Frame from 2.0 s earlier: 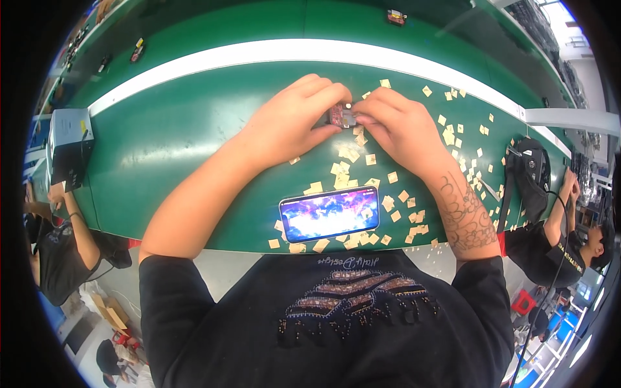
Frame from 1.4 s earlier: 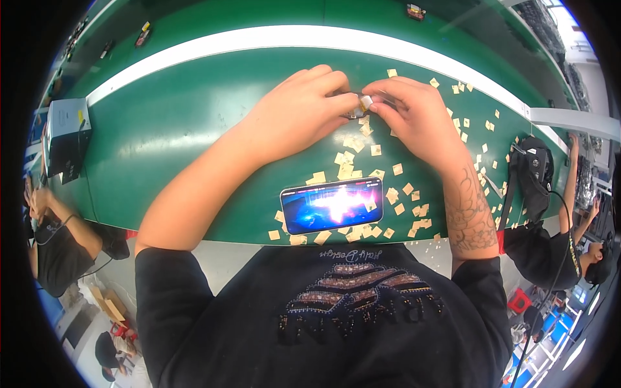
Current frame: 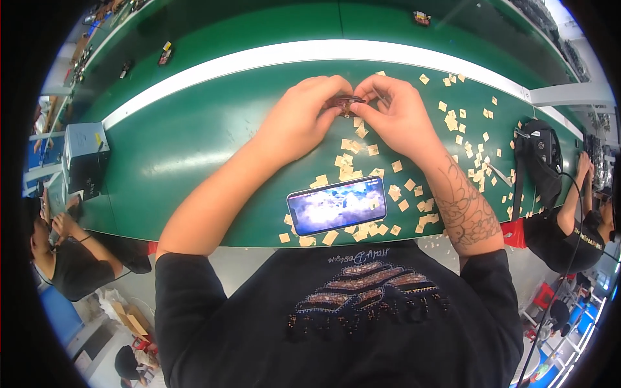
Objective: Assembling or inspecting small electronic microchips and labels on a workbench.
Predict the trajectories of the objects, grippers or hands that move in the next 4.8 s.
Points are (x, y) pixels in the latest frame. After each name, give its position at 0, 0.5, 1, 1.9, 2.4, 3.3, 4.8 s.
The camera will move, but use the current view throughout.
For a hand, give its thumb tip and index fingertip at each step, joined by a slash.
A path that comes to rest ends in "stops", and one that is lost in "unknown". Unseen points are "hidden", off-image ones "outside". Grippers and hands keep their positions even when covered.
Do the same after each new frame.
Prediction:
small black electronic module: (346, 103) (304, 18) (298, 15) stops
small black electronic module: (165, 55) (165, 55) (205, 60) (329, 97) (312, 96) (332, 97) (336, 102)
metal tweezers: hidden (408, 79) (405, 77) (376, 100) (363, 100) (379, 92) (381, 96)
left hand: (340, 114)/(346, 97) (294, 28)/(291, 12) (190, 48)/(185, 32) (334, 109)/(340, 87) (336, 113)/(342, 86) (332, 115)/(340, 101) (331, 117)/(335, 105)
right hand: (352, 107)/(354, 98) (394, 80)/(389, 73) (402, 82)/(392, 75) (385, 101)/(377, 91) (368, 104)/(362, 96) (368, 103)/(359, 93) (362, 97)/(361, 85)

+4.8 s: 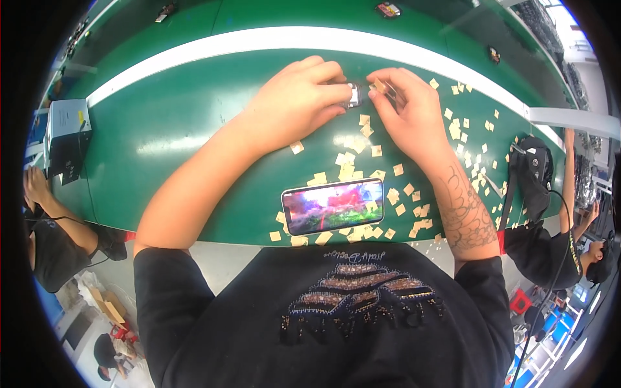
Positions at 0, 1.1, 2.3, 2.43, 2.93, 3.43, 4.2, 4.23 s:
small black electronic module: (351, 95) outside stops
small black electronic module: (166, 13) (166, 13) (349, 103) (351, 101) (355, 105) (350, 112) stops
metal tweezers: (390, 94) (401, 72) (382, 102) (378, 102) (384, 107) (389, 95) (385, 105) (385, 104)
left hand: (335, 109)/(342, 97) outside (339, 123)/(354, 72) (341, 119)/(362, 78) (345, 118)/(360, 83) (337, 124)/(352, 99) (340, 124)/(350, 108) (340, 124)/(350, 107)
right hand: (371, 92)/(371, 80) (392, 69)/(388, 58) (373, 100)/(364, 90) (381, 107)/(377, 98) (378, 108)/(376, 98) (366, 103)/(364, 90) (370, 109)/(366, 96) (371, 109)/(366, 95)

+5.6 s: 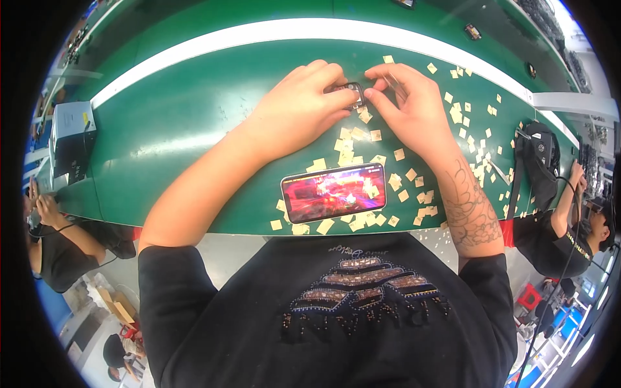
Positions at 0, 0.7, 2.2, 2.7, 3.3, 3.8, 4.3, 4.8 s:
small black electronic module: (349, 96) (359, 83) (351, 78) (331, 43) outside outside outside outside
metal tweezers: (395, 87) (396, 82) (390, 80) (385, 80) (399, 73) (390, 66) (402, 29) (416, 16)
left hand: (340, 114)/(352, 97) (346, 96)/(357, 72) (342, 86)/(341, 75) (315, 51)/(319, 36) (305, 4)/outside (315, 7)/outside (315, 8)/outside (318, 9)/outside
right hand: (370, 93)/(370, 78) (363, 87)/(364, 77) (361, 84)/(360, 69) (370, 80)/(366, 68) (392, 69)/(389, 69) (388, 71)/(378, 59) (400, 35)/(392, 14) (415, 16)/(413, 10)

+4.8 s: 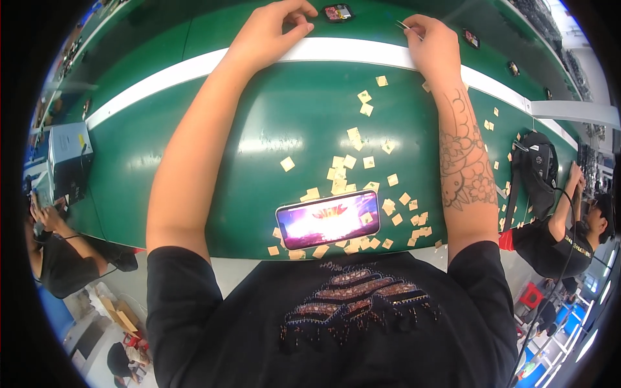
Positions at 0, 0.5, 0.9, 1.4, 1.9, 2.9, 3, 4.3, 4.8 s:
metal tweezers: (408, 28) (409, 25) (418, 26) (425, 29) (432, 30) (440, 31) (441, 31) (456, 39) (461, 42)
right hand: (408, 28)/(405, 22) (413, 28)/(412, 23) (423, 25)/(419, 21) (436, 32)/(430, 28) (440, 35)/(434, 32) (448, 31)/(442, 25) (449, 32)/(443, 26) (457, 44)/(458, 43) (463, 47)/(464, 49)

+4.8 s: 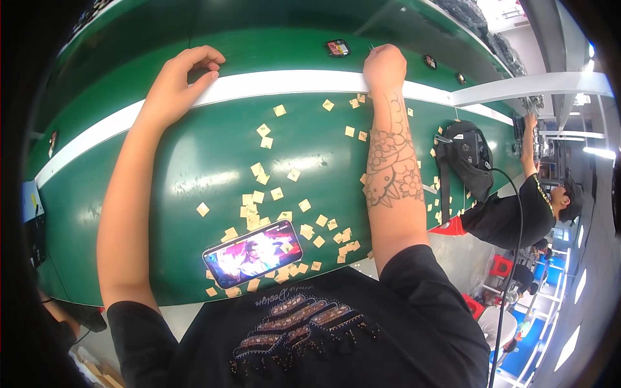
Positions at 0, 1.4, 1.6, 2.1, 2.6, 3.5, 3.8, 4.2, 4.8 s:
small black electronic module: (52, 141) (52, 141) (57, 138) (62, 135) (222, 176) (185, 187) (193, 182) (179, 192) (183, 194)
metal tweezers: (373, 49) hidden hidden hidden hidden hidden hidden (257, 167) (242, 173)
left hand: (210, 75)/(217, 63) (162, 67)/(161, 52) (90, 102)/(82, 92) (69, 131)/(62, 118) (223, 155)/(235, 133) (215, 184)/(220, 151) (216, 191)/(217, 156) (224, 186)/(226, 153) (223, 186)/(226, 156)
right hand: (374, 54)/(375, 56) (387, 58)/(387, 56) (385, 58)/(385, 55) (383, 60)/(387, 58) (395, 55)/(396, 54) (276, 104)/(278, 111) (265, 157)/(253, 148) (268, 178)/(255, 158) (265, 180)/(256, 172)

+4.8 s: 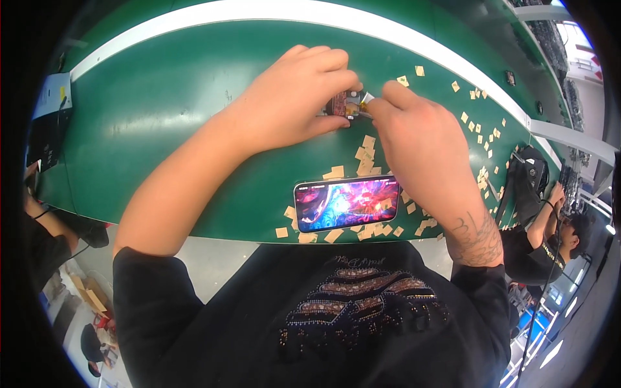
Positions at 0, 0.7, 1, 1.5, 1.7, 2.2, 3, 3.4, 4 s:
small black electronic module: (344, 104) (352, 103) (359, 109) (361, 109) (357, 107) (357, 111) (370, 114) (387, 113) (398, 107)
metal tweezers: (365, 113) (384, 103) (389, 103) (393, 105) (390, 105) (390, 109) (398, 101) (388, 94) (388, 92)
yellow square backing paper: hidden (366, 92) (369, 90) (379, 92) (365, 93) (367, 90) (382, 83) (373, 79) (372, 72)
left hand: (332, 119)/(352, 90) (328, 115)/(350, 86) (329, 120)/(346, 101) (333, 121)/(347, 111) (333, 121)/(345, 111) (335, 127)/(353, 104) (336, 125)/(358, 109) (346, 117)/(372, 98) (348, 103)/(349, 86)
right hand: (387, 129)/(381, 118) (379, 102)/(377, 87) (369, 108)/(368, 91) (379, 117)/(378, 100) (376, 113)/(373, 96) (368, 118)/(368, 98) (373, 109)/(378, 90) (364, 108)/(368, 94) (361, 103)/(364, 90)

